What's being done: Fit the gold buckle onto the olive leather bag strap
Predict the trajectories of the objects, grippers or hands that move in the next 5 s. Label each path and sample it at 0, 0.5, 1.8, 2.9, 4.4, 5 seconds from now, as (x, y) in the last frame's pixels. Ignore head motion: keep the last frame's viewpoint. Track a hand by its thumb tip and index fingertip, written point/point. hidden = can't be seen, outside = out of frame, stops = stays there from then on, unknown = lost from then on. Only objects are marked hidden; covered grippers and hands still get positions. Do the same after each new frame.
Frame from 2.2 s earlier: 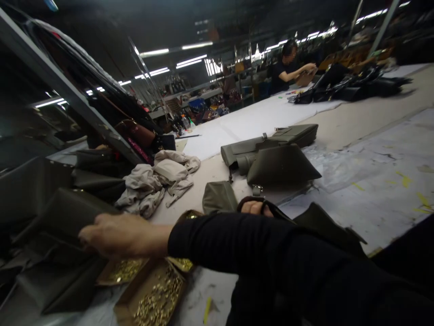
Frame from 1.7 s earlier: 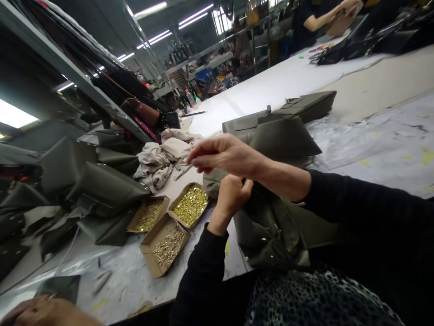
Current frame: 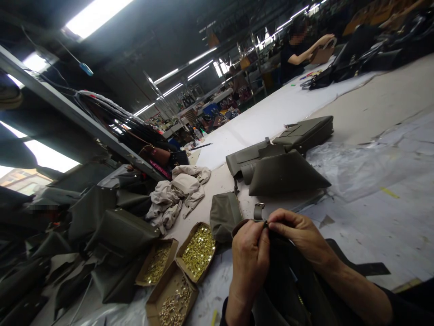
olive leather bag with zipper: (298, 288) (300, 289) (304, 292) (299, 289) (288, 294) (288, 295)
short olive strap with gold buckle: (259, 213) (262, 212) (256, 223) (256, 197) (243, 217) (243, 216)
left hand: (265, 229)/(272, 236) (267, 233)/(275, 236) (254, 234)/(250, 232) (262, 227)/(255, 238) (251, 230)/(250, 239) (251, 231)/(250, 239)
right hand: (268, 226)/(270, 226) (271, 227)/(271, 221) (270, 240)/(269, 244) (270, 235)/(268, 235) (260, 239)/(258, 243) (259, 238)/(261, 244)

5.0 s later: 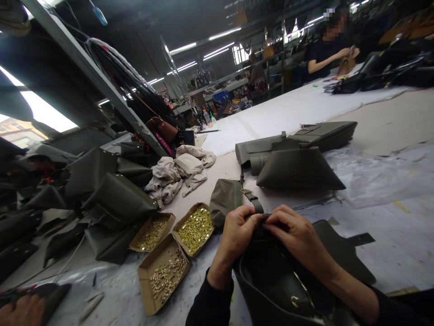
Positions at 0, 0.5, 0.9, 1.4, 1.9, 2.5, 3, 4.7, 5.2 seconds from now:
olive leather bag with zipper: (293, 279) (293, 280) (290, 278) (288, 271) (289, 276) (287, 275) (292, 278) stops
short olive strap with gold buckle: (254, 200) (255, 198) (253, 200) (248, 205) (245, 210) (243, 209) (241, 206) (260, 215) (267, 214)
left hand: (260, 216)/(257, 223) (260, 219)/(258, 225) (259, 220)/(259, 218) (246, 228)/(248, 219) (245, 223)/(245, 219) (245, 222)/(246, 215) (243, 220)/(243, 211) (240, 214)/(233, 214) (245, 209)/(239, 212)
right hand: (268, 224)/(269, 229) (266, 224)/(269, 218) (266, 223)/(265, 218) (256, 216)/(253, 213) (250, 215)/(248, 212) (248, 214)/(248, 210) (247, 214)/(243, 208) (245, 218)/(243, 211) (250, 220)/(246, 211)

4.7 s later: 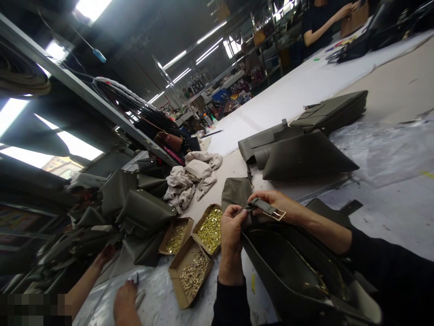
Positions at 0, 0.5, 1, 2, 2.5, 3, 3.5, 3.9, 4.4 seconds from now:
olive leather bag with zipper: (302, 270) (304, 270) (296, 266) (287, 260) (295, 258) (294, 261) (293, 257) stops
short olive strap with gold buckle: (267, 209) (273, 207) (261, 207) (263, 199) (272, 201) (260, 193) (252, 191) (251, 188) (251, 188)
left hand: (247, 210)/(241, 211) (251, 205)/(247, 209) (178, 226)/(167, 219) (242, 212)/(240, 210) (248, 218)/(253, 211) (251, 219)/(255, 212) (251, 218)/(255, 218) (250, 218)/(253, 218) (248, 216)/(251, 220)

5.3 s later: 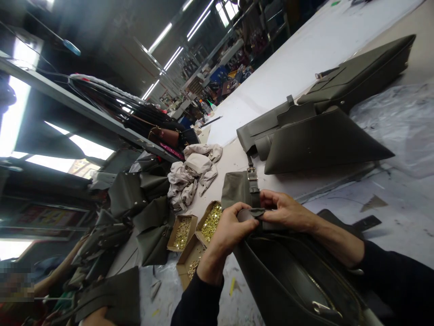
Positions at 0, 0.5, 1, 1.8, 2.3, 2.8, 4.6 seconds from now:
olive leather bag with zipper: (302, 279) (305, 274) (297, 279) (286, 282) (267, 291) (276, 264) (267, 292)
short olive strap with gold buckle: (253, 184) (254, 193) (255, 202) (273, 267) (263, 298) hidden (265, 295)
left hand: (259, 223)/(253, 215) (257, 218)/(253, 211) (257, 220)/(251, 212) (254, 233)/(254, 226) (242, 251)/(236, 249) (276, 245)/(263, 237) (250, 258)/(246, 255)

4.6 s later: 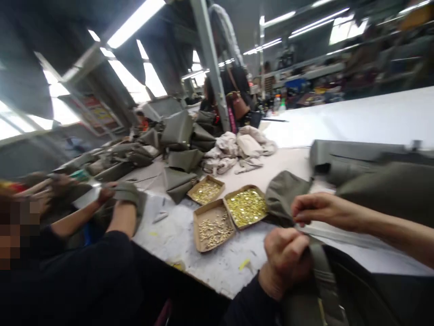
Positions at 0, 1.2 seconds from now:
olive leather bag with zipper: (332, 290) (392, 324)
short olive strap with gold buckle: (327, 290) (339, 301)
right hand: (296, 218)/(298, 222) (320, 238)/(320, 247)

